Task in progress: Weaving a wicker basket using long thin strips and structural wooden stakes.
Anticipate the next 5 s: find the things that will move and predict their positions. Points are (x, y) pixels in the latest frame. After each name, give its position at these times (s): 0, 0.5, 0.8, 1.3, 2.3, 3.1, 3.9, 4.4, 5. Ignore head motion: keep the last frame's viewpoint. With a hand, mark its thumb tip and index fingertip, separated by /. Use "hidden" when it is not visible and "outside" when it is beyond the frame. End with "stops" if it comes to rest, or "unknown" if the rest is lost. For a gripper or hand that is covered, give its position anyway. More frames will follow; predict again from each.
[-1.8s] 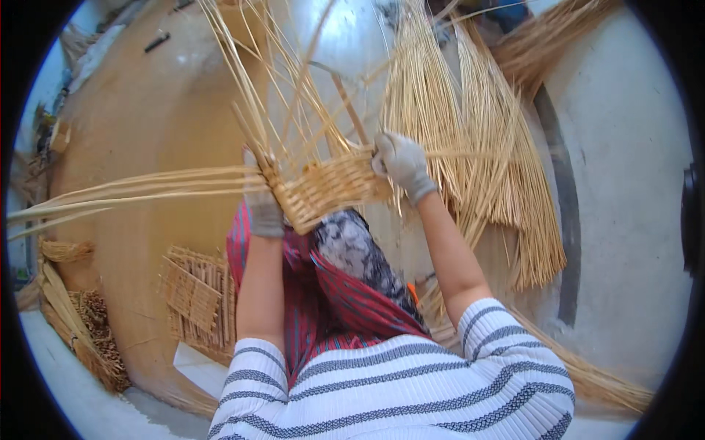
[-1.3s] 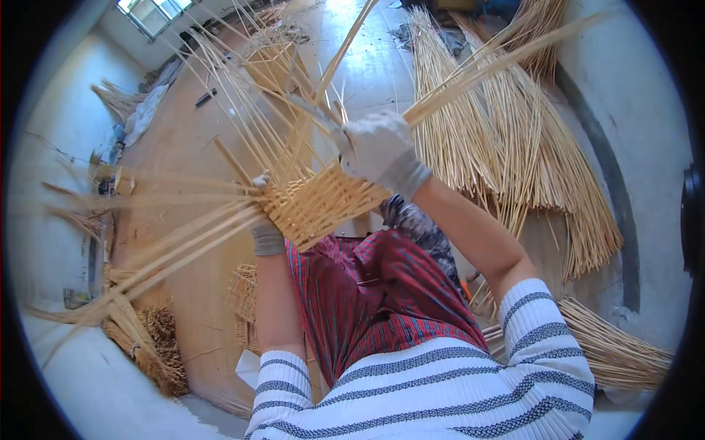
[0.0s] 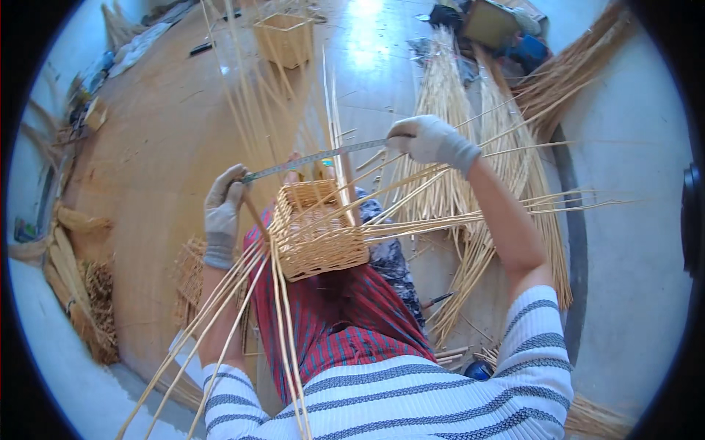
measuring tape: (317, 156) (318, 157) (296, 164) (302, 169) (352, 314) hidden hidden hidden hidden
left hand: (237, 183)/(239, 168) (241, 176)/(248, 163) (238, 179)/(248, 172) (242, 185)/(250, 173) (297, 280)/(282, 266) (313, 248)/(311, 251) (309, 244)/(307, 245) (304, 246)/(295, 235) (347, 233)/(337, 215)
right hand: (395, 141)/(393, 138) (380, 149)/(377, 141) (339, 158)/(347, 149) (352, 166)/(356, 155) (346, 215)/(347, 218) (264, 161)/(261, 149) (332, 216)/(328, 195) (378, 235)/(377, 226) (384, 194)/(383, 170)

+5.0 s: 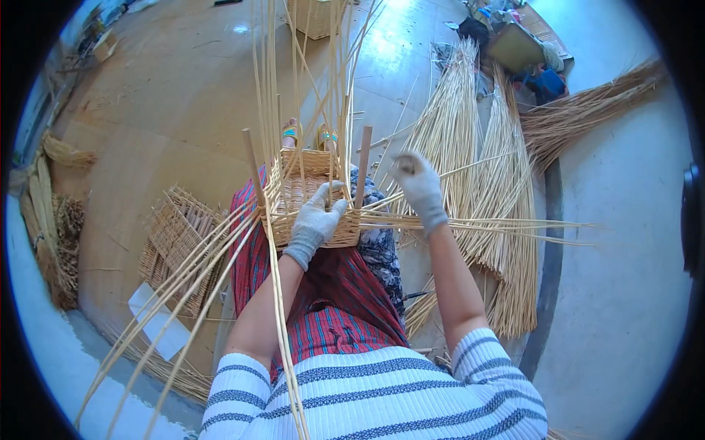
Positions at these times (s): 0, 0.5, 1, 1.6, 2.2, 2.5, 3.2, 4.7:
partly woven wicker basket with wooden stakes: (311, 198) (312, 196) (318, 201) (319, 197) (325, 207) (321, 200) (315, 199) (314, 200)
left hand: (344, 206)/(336, 187) (310, 245)/(311, 200) (247, 249)/(241, 241) (261, 250)/(253, 241) (300, 254)/(283, 217) (230, 252)/(246, 261) (298, 221)/(274, 194) (292, 224)/(282, 203)
right hand: (392, 175)/(396, 152) (337, 227)/(322, 200) (283, 230)/(283, 217) (281, 214)/(284, 211) (267, 350)/(281, 330) (366, 213)/(358, 228) (323, 199)/(322, 187) (331, 215)/(338, 207)

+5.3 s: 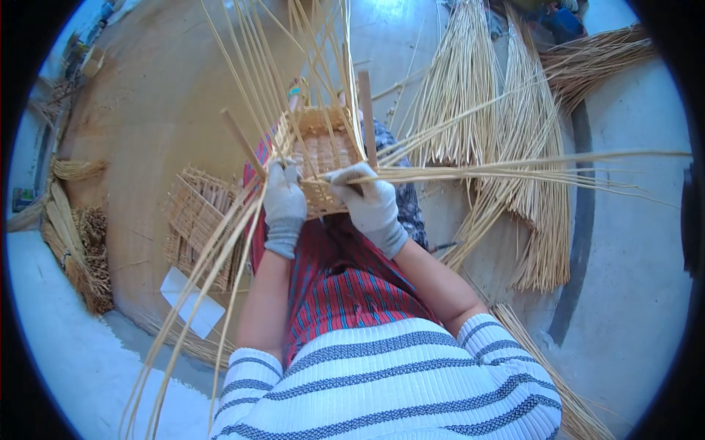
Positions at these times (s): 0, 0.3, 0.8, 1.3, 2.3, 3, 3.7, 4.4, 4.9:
partly woven wicker basket with wooden stakes: (323, 161) (323, 161) (326, 159) (321, 160) (340, 155) (336, 154) (340, 152) (316, 161) (329, 159)
left hand: (291, 167)/(290, 168) (294, 170)/(290, 162) (331, 166)/(324, 173) (333, 170)/(310, 150) (278, 205)/(258, 178) (281, 200)/(259, 177) (284, 202)/(261, 190) (303, 171)/(276, 141) (305, 164)/(298, 171)
right hand: (337, 187)/(338, 182) (350, 166)/(355, 158) (325, 108)/(315, 85) (374, 144)/(369, 95) (249, 144)/(287, 100) (257, 96)/(278, 78) (233, 123)/(252, 92) (354, 151)/(353, 149) (327, 117)/(326, 97)

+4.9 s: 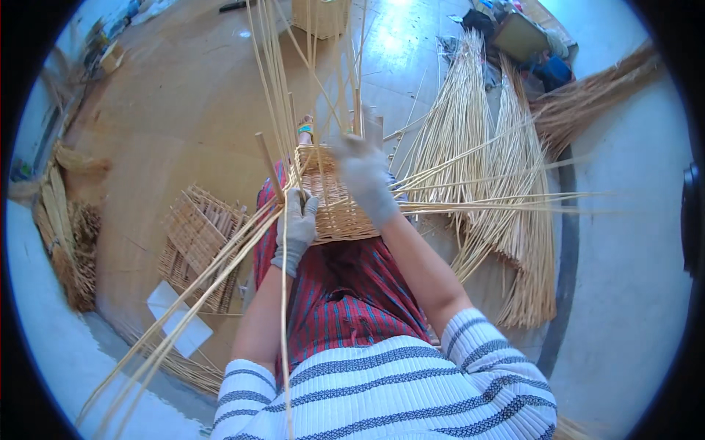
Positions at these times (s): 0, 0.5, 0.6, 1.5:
left hand: (313, 197)/(306, 203) (326, 185)/(314, 175) (331, 190)/(322, 184) (373, 214)/(364, 172)
right hand: (340, 155)/(342, 137) (412, 182)/(415, 178) (408, 183)/(410, 179) (342, 232)/(340, 210)

